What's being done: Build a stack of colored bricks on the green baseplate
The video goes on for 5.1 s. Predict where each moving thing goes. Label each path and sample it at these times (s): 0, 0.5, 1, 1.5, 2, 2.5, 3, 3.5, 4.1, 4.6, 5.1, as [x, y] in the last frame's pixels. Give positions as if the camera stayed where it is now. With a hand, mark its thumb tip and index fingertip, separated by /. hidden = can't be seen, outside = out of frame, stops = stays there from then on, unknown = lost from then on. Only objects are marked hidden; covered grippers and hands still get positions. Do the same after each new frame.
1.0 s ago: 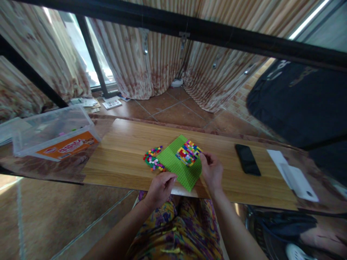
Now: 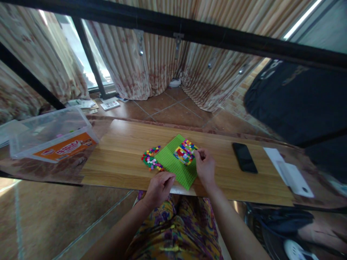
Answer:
green baseplate with brick stack: [178, 161] [178, 162] [182, 162] [184, 158] stops
small red brick: hidden hidden hidden hidden [159, 151] [163, 154] [160, 153] [162, 154] [201, 155] [198, 151] [201, 151]
left hand: [174, 179]/[177, 179] [173, 179]/[177, 180] [170, 178]/[173, 179] [137, 153]/[139, 153] stops
right hand: [196, 151]/[196, 154] [191, 159]/[196, 152] [186, 157]/[190, 145] [162, 154]/[158, 152] [159, 153]/[159, 153] [164, 154]/[165, 154] [161, 153]/[158, 154] [163, 154]/[164, 155] [202, 155]/[202, 156] [198, 152]/[199, 155] [202, 150]/[200, 154]

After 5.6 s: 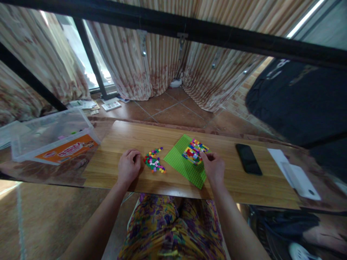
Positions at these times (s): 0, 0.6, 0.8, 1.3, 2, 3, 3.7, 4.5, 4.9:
small purple brick: [161, 148] [161, 148] [161, 148] [162, 149] [173, 157] [203, 153] stops
right hand: [201, 151]/[203, 157] [205, 152]/[207, 159] [207, 155]/[206, 162] [166, 154]/[161, 150] [175, 159]/[171, 158] [203, 155]/[202, 153] [205, 155]/[205, 155] stops

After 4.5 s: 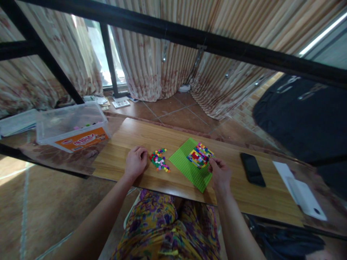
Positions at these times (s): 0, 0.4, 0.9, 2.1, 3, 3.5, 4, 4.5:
small purple brick: hidden hidden hidden hidden hidden hidden [162, 151] [169, 155]
right hand: [210, 158]/[211, 160] [209, 158]/[210, 159] [211, 157]/[212, 159] [170, 154]/[167, 155] [174, 163]/[170, 161] [168, 161]/[164, 159] [163, 152]/[159, 153] [170, 157]/[168, 157]

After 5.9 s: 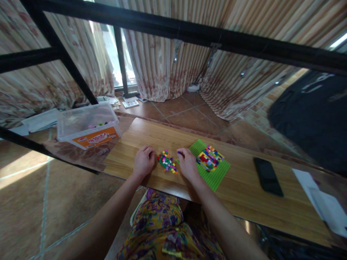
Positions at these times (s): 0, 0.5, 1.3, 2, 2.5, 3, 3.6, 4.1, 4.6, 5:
small purple brick: [178, 152] [176, 152] [191, 159] [218, 163] [215, 162] [214, 164] hidden hidden hidden hidden
small yellow brick: hidden hidden [174, 171] [174, 171] [174, 171] [174, 171] [174, 171] [175, 172] [189, 171] [205, 170]
right hand: [179, 154]/[175, 153] [177, 154]/[173, 153] [193, 163]/[189, 161] [219, 165]/[217, 162] [216, 165]/[218, 162] [215, 164]/[218, 165] [184, 175]/[183, 174] [177, 174]/[176, 173] [189, 173]/[188, 172] [205, 173]/[205, 172]

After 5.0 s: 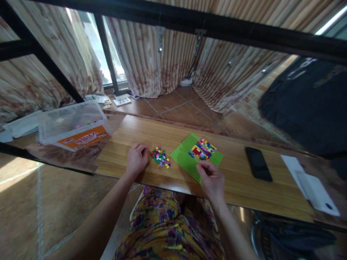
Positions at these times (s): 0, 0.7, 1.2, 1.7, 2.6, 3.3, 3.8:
small yellow brick: [198, 163] [209, 161] [209, 162] [209, 163] [207, 163] stops
right hand: [198, 166]/[198, 164] [211, 162]/[210, 160] [210, 162]/[210, 161] [210, 164]/[210, 162] [208, 164]/[207, 163] stops

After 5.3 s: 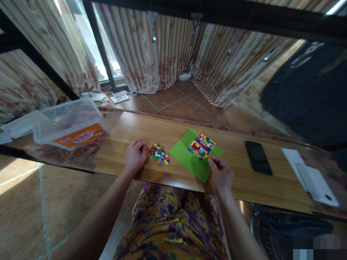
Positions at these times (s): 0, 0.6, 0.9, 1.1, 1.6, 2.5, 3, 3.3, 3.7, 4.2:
small yellow brick: [209, 157] [211, 157] [210, 155] [212, 152] [212, 149] stops
right hand: [209, 160]/[209, 158] [211, 159]/[210, 158] [211, 157]/[211, 156] [212, 154]/[211, 152] [212, 151]/[211, 149] stops

